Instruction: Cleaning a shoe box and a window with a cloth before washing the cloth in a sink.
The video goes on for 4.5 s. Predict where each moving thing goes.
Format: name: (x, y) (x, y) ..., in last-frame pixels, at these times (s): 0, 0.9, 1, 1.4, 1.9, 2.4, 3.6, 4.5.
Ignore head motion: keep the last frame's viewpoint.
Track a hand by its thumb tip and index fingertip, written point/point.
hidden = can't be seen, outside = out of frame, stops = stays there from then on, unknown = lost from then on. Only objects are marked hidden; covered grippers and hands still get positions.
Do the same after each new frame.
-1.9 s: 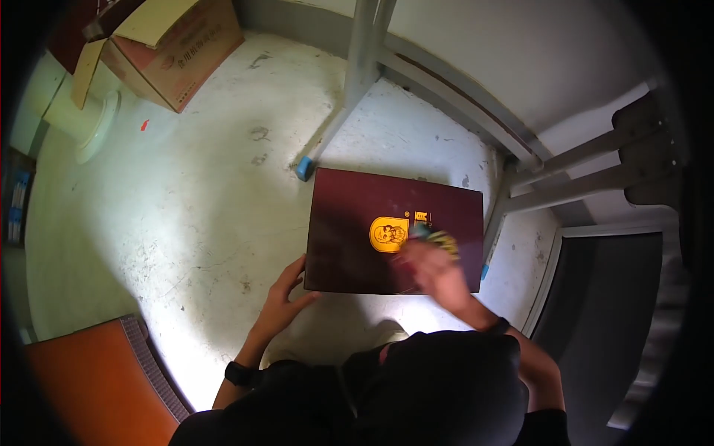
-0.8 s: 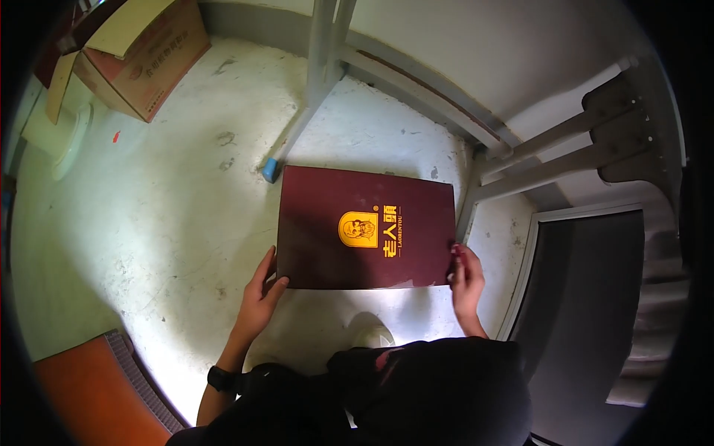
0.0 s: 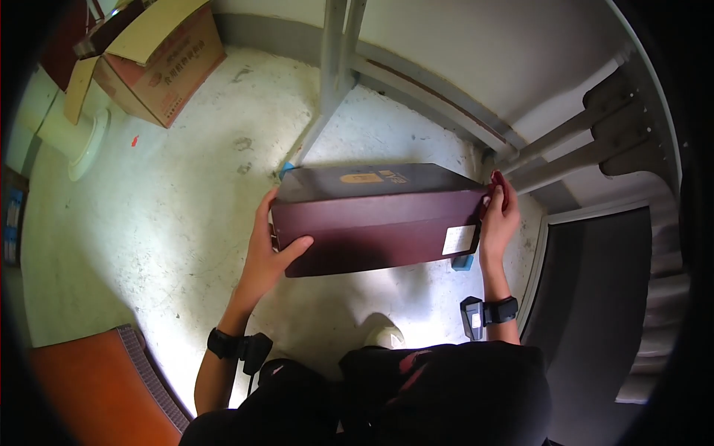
maroon shoe box: (379, 217) (367, 215) (375, 215) (376, 215) (381, 211) (382, 211) (384, 219) (312, 245)
red, yellow and green patterned cloth: (495, 187) (464, 184) (434, 198) (487, 228) (356, 235) (339, 238) (491, 224) (417, 256)
left hand: (309, 239)/(277, 193) (303, 227)/(281, 185) (298, 223)/(281, 185) (295, 221)/(282, 187) (290, 211)/(285, 178) (289, 207)/(297, 186) (291, 233)/(297, 205) (311, 328)/(320, 310)
right hand: (499, 187)/(496, 175) (451, 197)/(453, 172) (405, 219)/(396, 197) (482, 230)/(490, 213) (331, 258)/(315, 244) (325, 277)/(307, 267) (495, 214)/(493, 196) (419, 246)/(411, 224)

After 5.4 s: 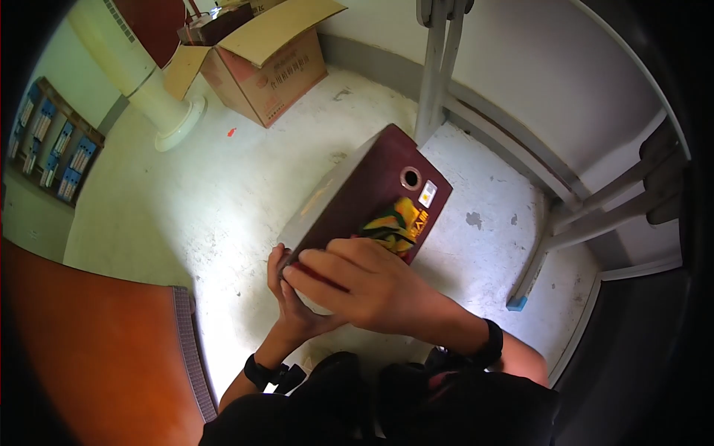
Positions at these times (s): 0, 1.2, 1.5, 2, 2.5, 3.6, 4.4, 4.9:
maroon shoe box: (363, 206) (366, 228) (376, 230) (367, 265) (322, 258) (284, 255) (250, 265) (267, 273)
red, yellow and green patterned cloth: (382, 232) (443, 160) (426, 290) (460, 292) (414, 300) (336, 243) (255, 226) (307, 183)
left hand: (351, 299)/(289, 265) (369, 315)/(308, 285) (374, 316)/(316, 291) (354, 373)/(340, 337) (292, 348)/(264, 306) (278, 349)/(225, 327) (256, 357)/(192, 338) (256, 357)/(195, 340)
right hand: (332, 274)/(306, 256) (456, 166)/(440, 153) (391, 314)/(378, 309) (458, 255)/(443, 262) (392, 261)/(381, 277) (308, 248)/(323, 234) (216, 262)/(214, 244) (269, 192)/(263, 183)

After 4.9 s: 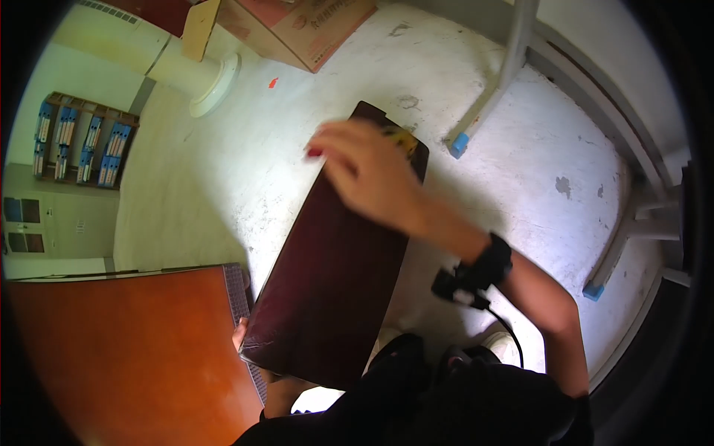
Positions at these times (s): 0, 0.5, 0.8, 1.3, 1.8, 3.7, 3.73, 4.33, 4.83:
maroon shoe box: (332, 251) (334, 243) (336, 230) (317, 240) (378, 271) (490, 263) (483, 262) (414, 272) (444, 227)
red, yellow and green patterned cloth: (385, 142) (405, 138) (373, 298) (369, 127) (503, 174) (651, 255) (639, 265) (547, 165) (520, 105)
left hand: (318, 349)/(247, 341) (321, 345)/(253, 336) (320, 349)/(255, 341) (311, 345)/(249, 337) (287, 343)/(244, 319) (419, 365)/(387, 310) (418, 369)/(381, 315) (397, 366)/(316, 350) (409, 342)/(345, 288)
right hand: (332, 156)/(321, 145) (415, 154)/(404, 134) (343, 348)/(319, 349) (376, 138)/(372, 118) (497, 149)/(488, 144) (664, 247)/(663, 202) (642, 265)/(649, 218) (553, 179)/(548, 144) (521, 126)/(494, 101)

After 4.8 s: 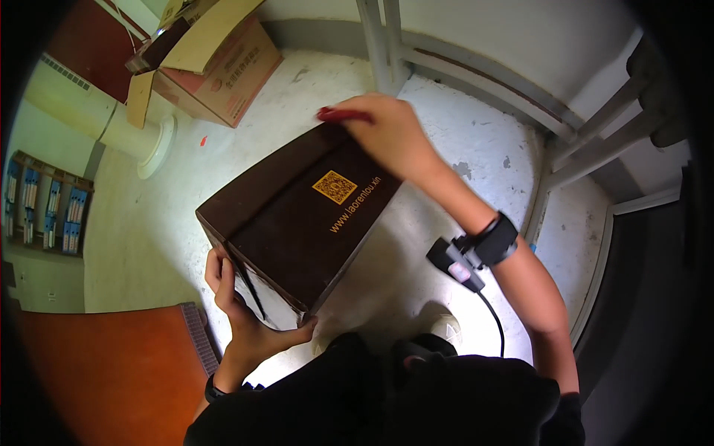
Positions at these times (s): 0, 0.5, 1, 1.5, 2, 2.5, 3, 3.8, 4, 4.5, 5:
maroon shoe box: (299, 217) (307, 228) (349, 211) (406, 257) (415, 268) (449, 218) (439, 187) (425, 126) stops
red, yellow and green patterned cloth: (344, 115) (307, 158) (372, 128) (507, 298) (512, 322) (519, 280) (529, 181) (489, 150) (481, 147) (442, 139) (476, 190)
left hand: (312, 320)/(226, 259) (320, 296)/(254, 215) (373, 273)/(321, 186) (478, 292)/(493, 264) (317, 278)/(334, 282) (366, 246)/(356, 216) (410, 249)/(365, 227) (424, 163)/(386, 161) (425, 163)/(388, 160) (403, 192)/(394, 178) (366, 240)/(368, 230)
right hand: (347, 130)/(323, 120) (328, 149)/(297, 137) (388, 135)/(369, 118) (539, 248)/(517, 245) (533, 278)/(514, 283) (554, 241)/(534, 233) (538, 162)/(515, 158) (487, 117)/(483, 120) (474, 129)/(475, 130) (451, 162)/(437, 145) (458, 213)/(451, 202)

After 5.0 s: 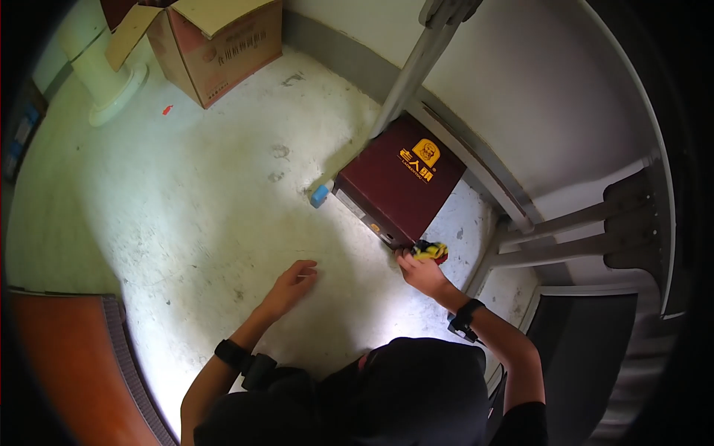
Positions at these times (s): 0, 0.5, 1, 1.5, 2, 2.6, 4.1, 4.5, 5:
maroon shoe box: (400, 181) (400, 181) (400, 181) (403, 215) (390, 180) hidden hidden hidden hidden
red, yellow and green patterned cloth: (427, 252) (439, 262) (409, 273) (433, 323) (481, 350) hidden hidden hidden hidden
left hand: (314, 277)/(316, 265) (295, 272)/(294, 256) (350, 180)/(343, 186) (344, 229)/(335, 212) (309, 225)/(295, 185) unknown
right hand: (405, 269)/(400, 257) (405, 277)/(407, 269) (419, 233)/(412, 231) (438, 283)/(426, 272) (480, 300)/(454, 292) unknown

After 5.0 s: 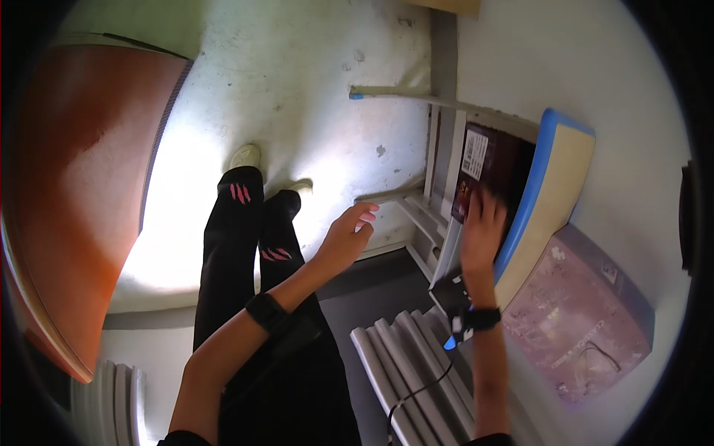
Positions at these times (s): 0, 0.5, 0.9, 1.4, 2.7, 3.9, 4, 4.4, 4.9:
maroon shoe box: (493, 173) (502, 189) (497, 189) (460, 210) (478, 214) (491, 182) stops
red, yellow and green patterned cloth: (473, 203) (455, 243) (436, 251) (428, 299) (433, 287) (467, 212) (467, 195) (484, 193) (474, 175)
left hand: (368, 226)/(375, 209) (500, 177)/(488, 139) (500, 204)/(481, 136) (474, 176)/(465, 118) (487, 235)/(462, 179) (243, 196)/(248, 187) (211, 198)/(216, 188) (196, 238)/(199, 231) (166, 322)/(167, 314)
right hand: (472, 212)/(477, 191) (473, 236)/(462, 236) (449, 244)/(453, 237) (448, 295)/(438, 286) (465, 267)/(458, 260) (451, 216)/(453, 206) (451, 203)/(453, 194) (462, 195)/(465, 185) (449, 193)/(452, 186)

